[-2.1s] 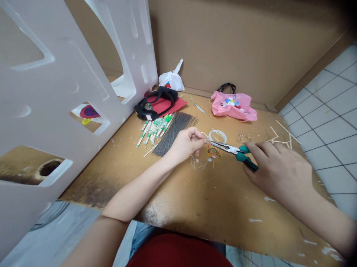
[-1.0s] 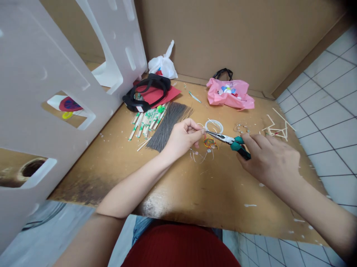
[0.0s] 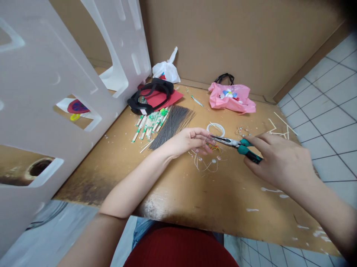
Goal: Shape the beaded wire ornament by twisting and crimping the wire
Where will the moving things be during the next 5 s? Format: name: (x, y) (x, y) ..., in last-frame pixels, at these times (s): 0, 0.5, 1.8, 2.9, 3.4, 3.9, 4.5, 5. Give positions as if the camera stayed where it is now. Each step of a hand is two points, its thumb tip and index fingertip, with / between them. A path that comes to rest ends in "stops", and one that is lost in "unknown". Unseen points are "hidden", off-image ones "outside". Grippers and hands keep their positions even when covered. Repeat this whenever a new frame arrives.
green-handled needle-nose pliers: (239, 145) (238, 148) (235, 151) (242, 149) (226, 165) (229, 166) stops
beaded wire ornament: (205, 154) (206, 152) (208, 154) (200, 144) (203, 149) (209, 147) (208, 140) (207, 139)
left hand: (209, 144)/(213, 138) (209, 145)/(214, 137) (208, 146)/(216, 137) (202, 136)/(204, 128) (208, 136)/(207, 129) (212, 143)/(213, 134) (202, 133)/(202, 131) (200, 131)/(205, 124)
right hand: (249, 151)/(248, 143) (248, 153)/(247, 143) (245, 156)/(247, 149) (247, 159)/(243, 146) (225, 169)/(229, 161) (217, 140)/(213, 148) (220, 130)/(220, 137) (220, 129)/(218, 134)

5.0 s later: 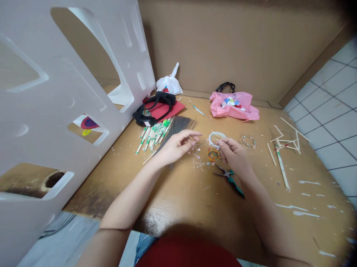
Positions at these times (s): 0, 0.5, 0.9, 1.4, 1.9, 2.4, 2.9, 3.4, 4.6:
beaded wire ornament: (205, 152) (207, 153) (211, 150) (212, 146) (211, 144) (205, 154) stops
left hand: (197, 144)/(202, 137) (194, 146)/(204, 139) (197, 145)/(200, 140) (199, 149)/(191, 155) (202, 146)/(198, 142) (204, 142)/(204, 147) (204, 142)/(210, 149) (207, 145)/(206, 148) (208, 145)/(203, 147)
right hand: (218, 141)/(216, 146) (219, 141)/(218, 147) (224, 138)/(223, 143) (226, 141)/(223, 144) (229, 140)/(226, 144) (212, 153)/(213, 142) (219, 142)/(211, 154) (221, 141)/(216, 146) (213, 151)/(213, 150)

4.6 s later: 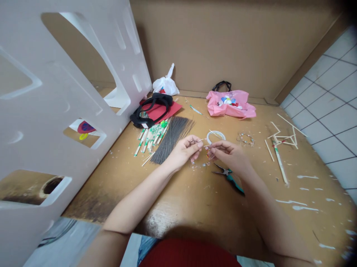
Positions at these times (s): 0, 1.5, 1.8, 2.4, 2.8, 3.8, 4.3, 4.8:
left hand: (204, 144)/(200, 146) (205, 146)/(200, 149) (202, 144)/(198, 142) (202, 153)/(201, 145) (205, 147)/(199, 146) (201, 141)/(198, 144) (197, 138)/(195, 140) (198, 139)/(200, 142)

